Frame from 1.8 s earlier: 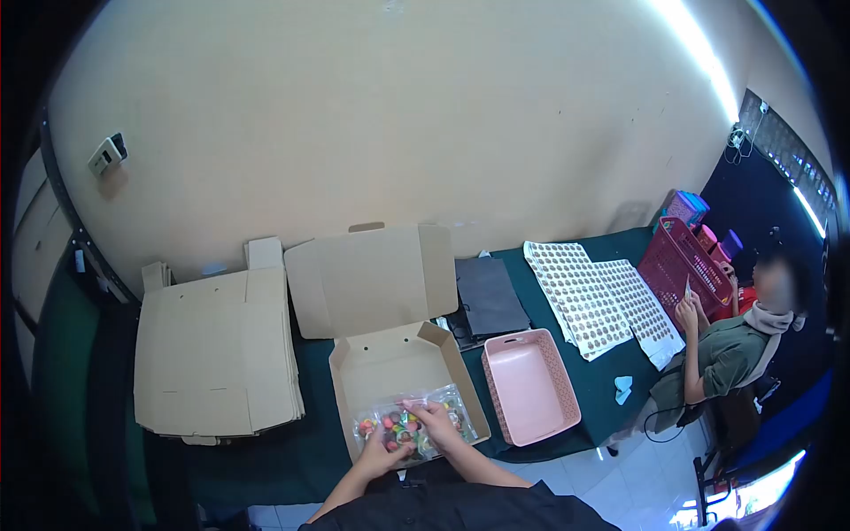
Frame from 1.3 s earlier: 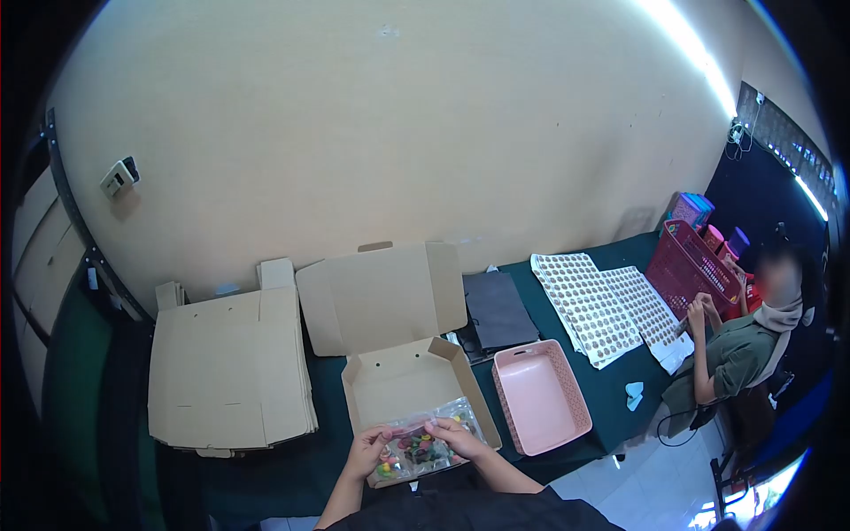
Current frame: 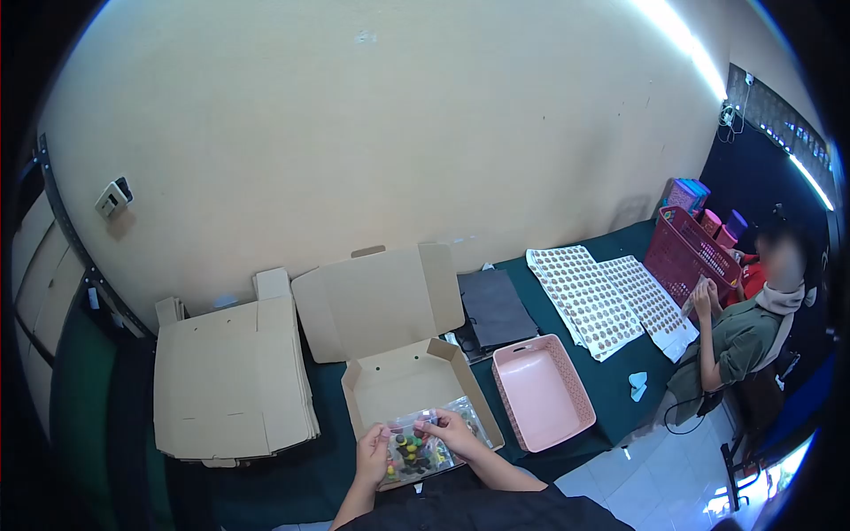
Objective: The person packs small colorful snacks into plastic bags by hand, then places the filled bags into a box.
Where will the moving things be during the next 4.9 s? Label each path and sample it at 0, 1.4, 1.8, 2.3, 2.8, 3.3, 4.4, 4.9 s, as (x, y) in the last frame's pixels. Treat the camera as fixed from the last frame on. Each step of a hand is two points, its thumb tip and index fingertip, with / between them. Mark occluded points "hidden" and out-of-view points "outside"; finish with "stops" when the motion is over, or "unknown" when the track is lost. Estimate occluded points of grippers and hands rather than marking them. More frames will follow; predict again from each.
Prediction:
clear plastic bag of colorful snacks: (412, 445) (426, 425) (394, 415) (390, 421) (397, 421) (415, 434) (382, 394) (373, 400)
left hand: (388, 430)/(397, 433) (421, 444)/(418, 429) (398, 431)/(392, 419) (389, 433)/(389, 423) (412, 442)/(399, 424) (427, 457)/(413, 431) (415, 461)/(406, 446) (413, 462)/(406, 447)
right hand: (419, 426)/(416, 425) (449, 388)/(427, 392) (410, 426)/(400, 422) (407, 432)/(399, 427) (414, 428)/(406, 425) (432, 414)/(429, 416) (405, 398)/(406, 375) (441, 389)/(450, 366)

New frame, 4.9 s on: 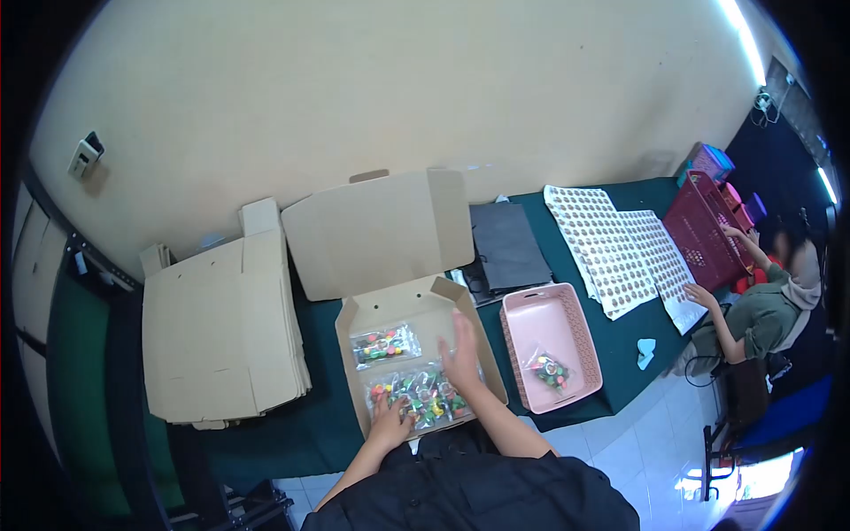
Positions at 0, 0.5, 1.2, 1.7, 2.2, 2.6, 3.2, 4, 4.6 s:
clear plastic bag of colorful snacks: (549, 370) (543, 367) (398, 374) (397, 377) (400, 381) (403, 383) stops
left hand: (411, 416)/(403, 399) (409, 407)/(405, 396) (402, 381)/(397, 371) (398, 382)/(393, 370) (394, 382)/(393, 372) (394, 385)/(396, 373) (393, 384)/(390, 374) (397, 387)/(389, 374) (416, 399)/(396, 375)
right hand: (445, 340)/(457, 314) (545, 373)/(555, 359) (407, 382)/(411, 366) (408, 379)/(404, 367) (409, 381)/(402, 372) stops

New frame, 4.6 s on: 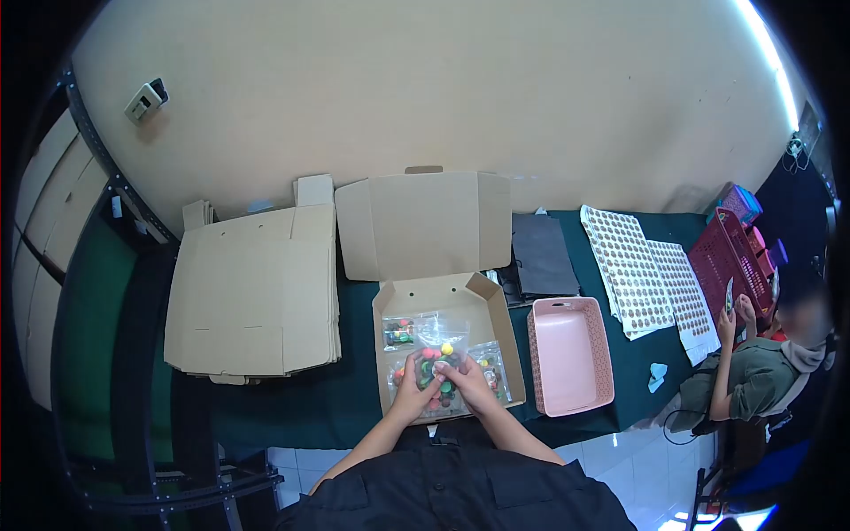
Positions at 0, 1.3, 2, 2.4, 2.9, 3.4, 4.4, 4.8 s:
clear plastic bag of colorful snacks: (438, 366) (432, 391) (441, 373) (440, 375) (431, 380) (444, 361) (437, 382) (439, 371)
left hand: (444, 380)/(428, 355) (422, 370)/(425, 366) (445, 378)/(440, 356) (428, 371)/(428, 366) (415, 376)/(414, 369) (405, 364)/(399, 348) (418, 374)/(431, 374) (435, 375)/(435, 361)
right hand: (445, 361)/(439, 356) (453, 368)/(441, 369) (440, 360)/(458, 332) (449, 362)/(441, 364) (457, 364)/(445, 366) (484, 348)/(467, 350) (455, 358)/(443, 362) (466, 347)/(450, 338)

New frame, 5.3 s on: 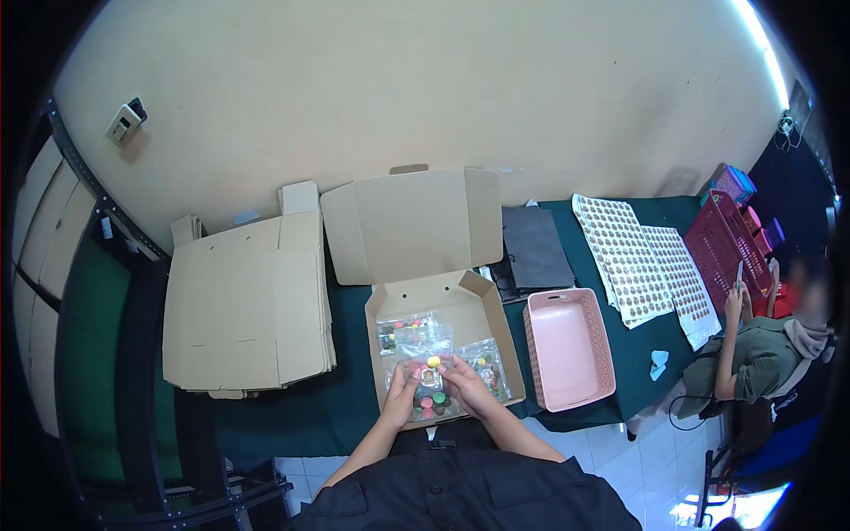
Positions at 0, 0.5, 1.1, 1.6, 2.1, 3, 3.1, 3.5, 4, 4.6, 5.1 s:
clear plastic bag of colorful snacks: (428, 376) (434, 379) (432, 380) (433, 387) (444, 362) (429, 387) (417, 385) (444, 349) (432, 350) (413, 374) (431, 377)
left hand: (420, 373)/(420, 363) (440, 392)/(425, 364) (434, 385)/(421, 366) (429, 379)/(426, 370) (410, 369)/(406, 350) (400, 360)/(407, 358) (379, 356)/(388, 352) (392, 366)/(389, 351) (410, 367)/(421, 361) (415, 375)/(425, 367) (424, 377)/(432, 381)
right hand: (440, 371)/(435, 358) (438, 372)/(438, 363) (439, 374)/(436, 365) (446, 368)/(439, 374) (469, 351)/(457, 352) (450, 362)/(440, 363) (446, 378)/(439, 376) (467, 360)/(463, 366) (453, 359)/(447, 367) (445, 369)/(445, 357) (432, 379)/(439, 362)

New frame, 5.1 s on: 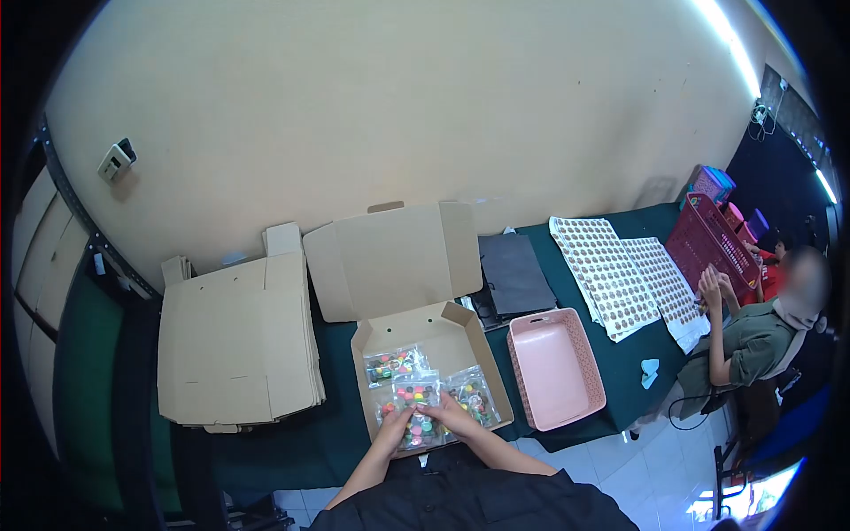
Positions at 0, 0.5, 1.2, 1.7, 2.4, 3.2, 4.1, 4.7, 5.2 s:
clear plastic bag of colorful snacks: (418, 406) (416, 404) (417, 405) (419, 410) (430, 413) (430, 380) (443, 416) (452, 348) (451, 347)
left hand: (411, 406)/(420, 410) (409, 405)/(414, 403) (419, 410)/(414, 405) (428, 417)/(420, 400) (437, 426)/(418, 400) (415, 398)/(407, 377) (421, 410)/(429, 397) (424, 350)/(424, 350) (435, 362)/(419, 334)
right hand: (419, 408)/(425, 391) (424, 401)/(422, 396) (428, 398)/(425, 394) (428, 399)/(427, 395) (437, 388)/(434, 387) (444, 382)/(435, 375) (452, 394)/(442, 392) (524, 363)/(522, 355) (562, 390)/(568, 365)

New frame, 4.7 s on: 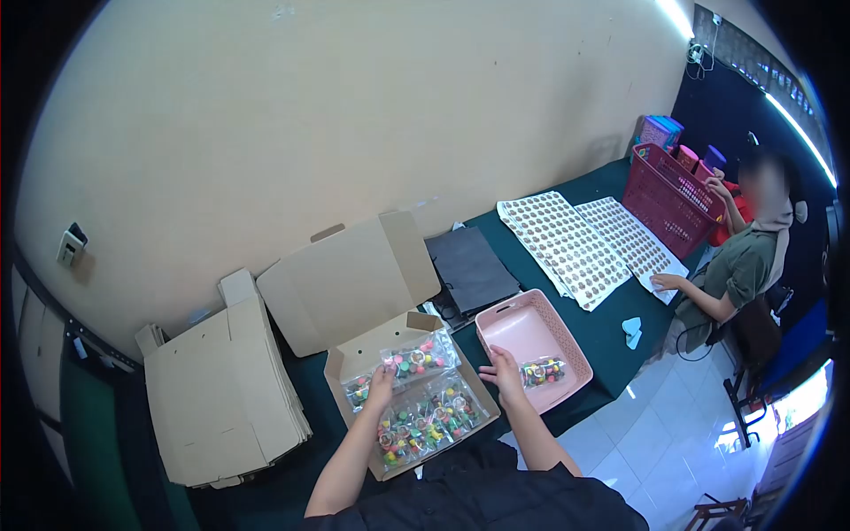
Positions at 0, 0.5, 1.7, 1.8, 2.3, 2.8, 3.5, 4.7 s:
clear plastic bag of colorful snacks: (541, 372) (531, 373) (401, 398) (400, 401) (393, 408) (383, 412) (398, 412) (393, 417)
left hand: (394, 366)/(396, 365) (409, 374)/(387, 350) (394, 391)/(395, 383) (393, 394)/(395, 393) (396, 402)/(388, 392) (370, 415)/(377, 404) (419, 416)/(399, 402) (411, 423)/(396, 401)
right hand: (495, 356)/(492, 348) (544, 372)/(544, 346) (414, 389)/(407, 391) (416, 387)/(408, 390) (408, 395)/(401, 401) (401, 404)/(395, 411) (411, 394)/(405, 402) (404, 405)/(402, 407)

